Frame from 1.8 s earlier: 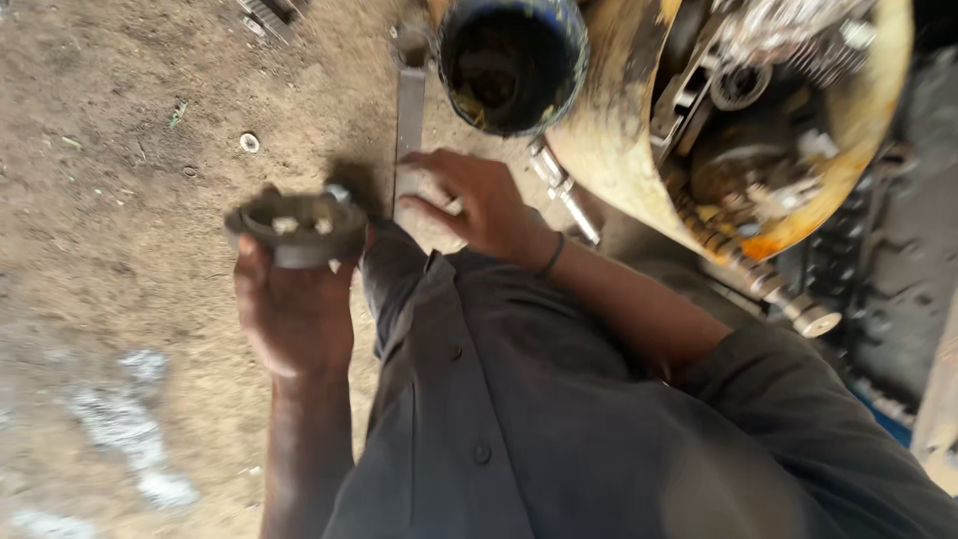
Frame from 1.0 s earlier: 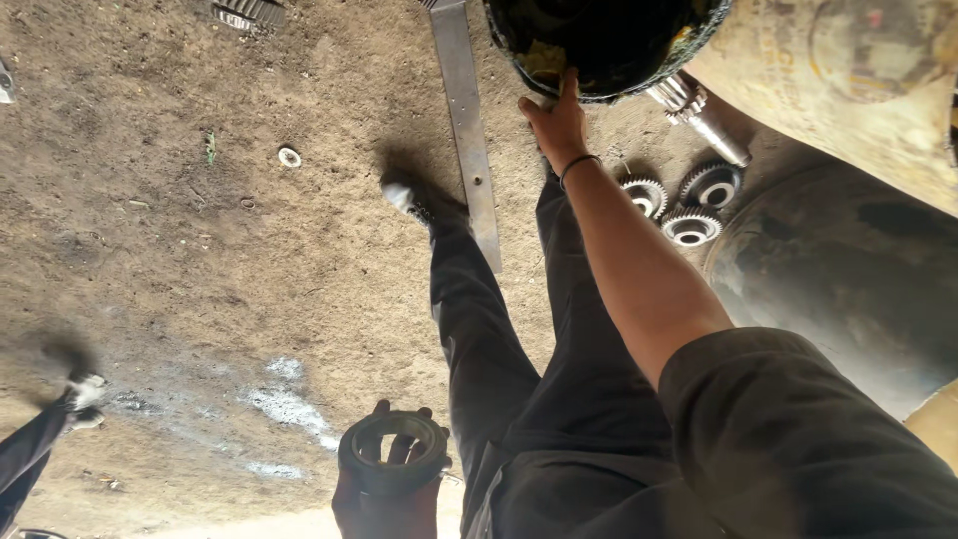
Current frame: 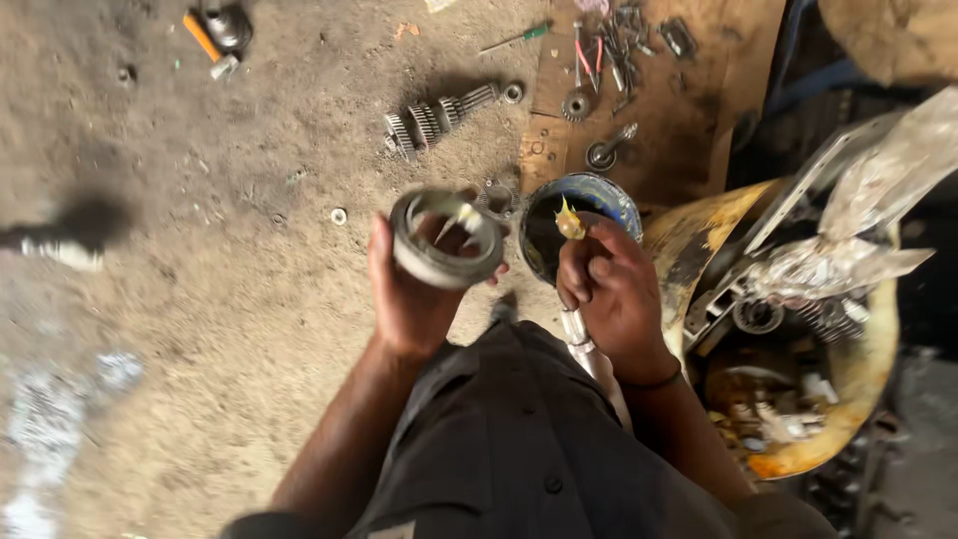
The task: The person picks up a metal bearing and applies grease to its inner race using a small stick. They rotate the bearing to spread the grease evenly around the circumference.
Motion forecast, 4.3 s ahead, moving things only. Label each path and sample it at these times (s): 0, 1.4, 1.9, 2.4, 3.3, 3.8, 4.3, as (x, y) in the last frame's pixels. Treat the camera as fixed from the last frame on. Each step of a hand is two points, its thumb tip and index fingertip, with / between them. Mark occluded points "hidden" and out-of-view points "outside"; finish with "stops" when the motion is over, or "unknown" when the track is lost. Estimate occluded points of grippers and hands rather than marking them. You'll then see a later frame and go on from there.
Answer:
large steel ring bearing: (446, 238) (447, 403) (466, 416) (473, 435) (469, 443) (476, 428) (479, 427)
left hand: (372, 221)/(468, 195) (480, 501)/(391, 336) (499, 521)/(408, 351) outside/(408, 349) outside/(413, 361) outside/(416, 311) outside/(449, 299)
right hand: (604, 263)/(583, 226) (508, 442)/(550, 381) (521, 424)/(546, 388) (520, 444)/(545, 418) (517, 436)/(548, 409) (527, 452)/(557, 422) (532, 443)/(561, 430)

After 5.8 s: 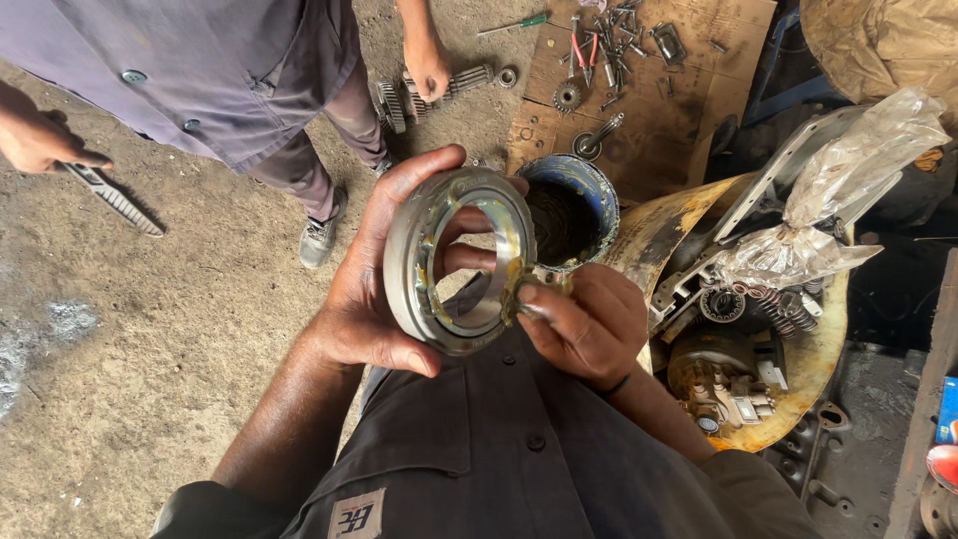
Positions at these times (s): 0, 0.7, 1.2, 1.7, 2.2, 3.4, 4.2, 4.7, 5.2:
large steel ring bearing: (461, 260) (488, 253) (451, 210) (436, 184) (442, 186) (440, 189) (444, 191) (454, 194) (444, 206)
left hand: (430, 368)/(440, 147) (481, 352)/(500, 186) (465, 326)/(427, 128) (441, 286)/(375, 92) (450, 297)/(381, 82) (456, 287)/(380, 107) (467, 289)/(383, 117) (474, 294)/(394, 121) (466, 313)/(388, 120)
right hand: (514, 309)/(535, 287) (511, 289)/(511, 230) (568, 292)/(553, 223) (564, 273)/(517, 200) (509, 271)/(545, 171) (480, 273)/(512, 241) (488, 272)/(516, 243) (490, 272)/(519, 230) (497, 282)/(549, 239)

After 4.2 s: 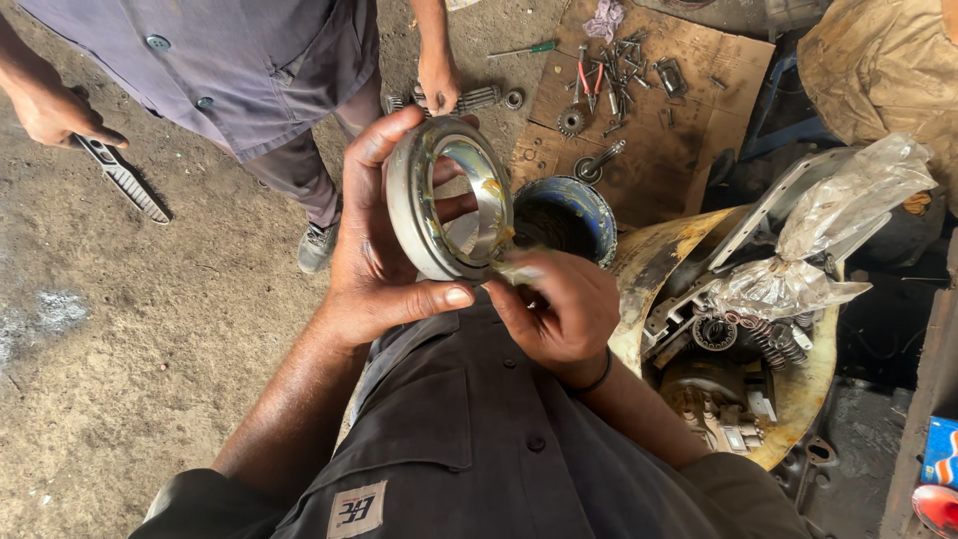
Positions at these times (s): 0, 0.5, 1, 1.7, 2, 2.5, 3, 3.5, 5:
large steel ring bearing: (451, 201) (460, 204) (451, 214) (456, 234) (453, 235) (470, 241) (454, 220) (445, 209) (440, 247)
left hand: (468, 297)/(397, 127) (474, 301)/(407, 132) (466, 319)/(402, 130) (470, 350)/(418, 150) (456, 354)/(417, 145) (468, 355)/(446, 151) (479, 332)/(414, 136) (493, 303)/(400, 150) (428, 225)/(433, 231)
right hand: (488, 282)/(517, 255) (490, 282)/(521, 242) (496, 292)/(549, 253) (532, 293)/(559, 249) (587, 301)/(607, 198) (562, 312)/(583, 232) (573, 301)/(583, 210) (586, 282)/(560, 203) (518, 304)/(521, 288)

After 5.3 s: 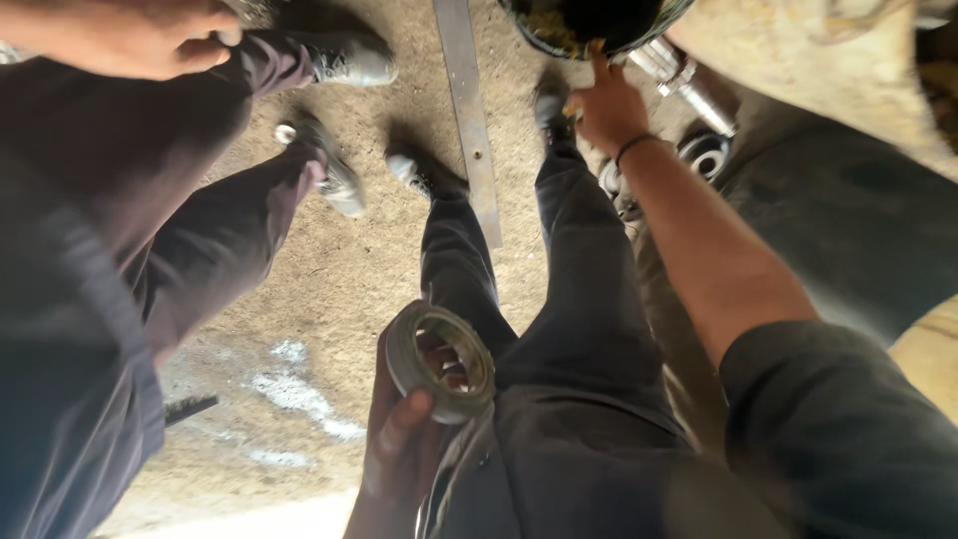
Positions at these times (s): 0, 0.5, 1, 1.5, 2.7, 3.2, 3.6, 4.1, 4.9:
large steel ring bearing: (440, 361) (415, 347) (420, 350) (424, 351) (389, 477) (391, 500) outside outside outside
left hand: (420, 396)/(414, 312) (392, 367)/(398, 310) (404, 360)/(407, 303) (404, 370)/(403, 316) (360, 537)/(368, 418) outside/(397, 429) outside/(306, 503) outside outside
right hand: (580, 126)/(568, 106) (572, 122)/(565, 111) (563, 103)/(580, 66) (610, 59)/(606, 46) (489, 197)/(487, 177) (338, 74)/(312, 24) (299, 186)/(245, 117) outside outside

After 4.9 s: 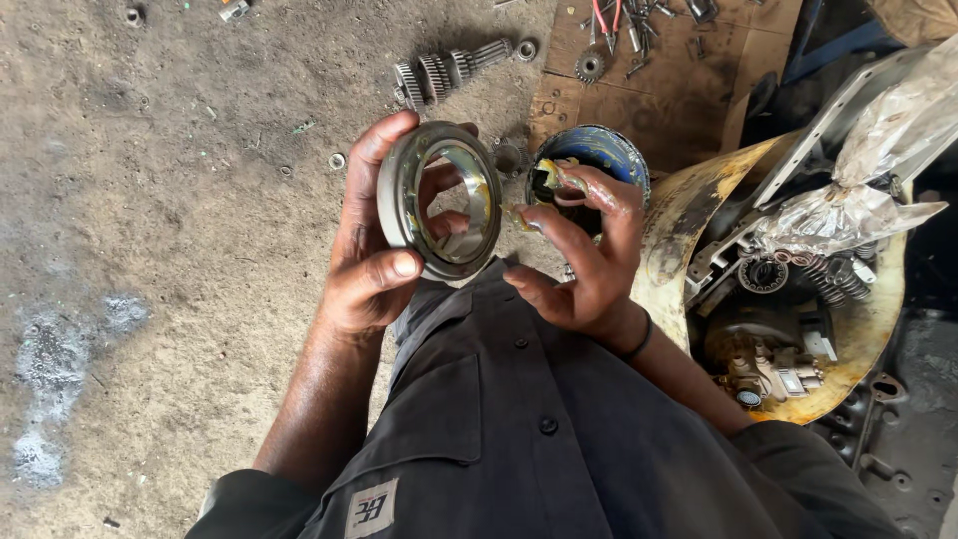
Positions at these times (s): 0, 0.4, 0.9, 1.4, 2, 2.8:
left hand: (415, 263)/(401, 111) (406, 271)/(382, 120) (426, 265)/(396, 118) (363, 244)/(395, 108) (382, 240)/(396, 112) (421, 255)/(401, 107)
right hand: (503, 276)/(530, 207) (489, 288)/(505, 203) (497, 280)/(516, 221) (477, 270)/(508, 215) (490, 257)/(508, 219) (502, 250)/(532, 212)

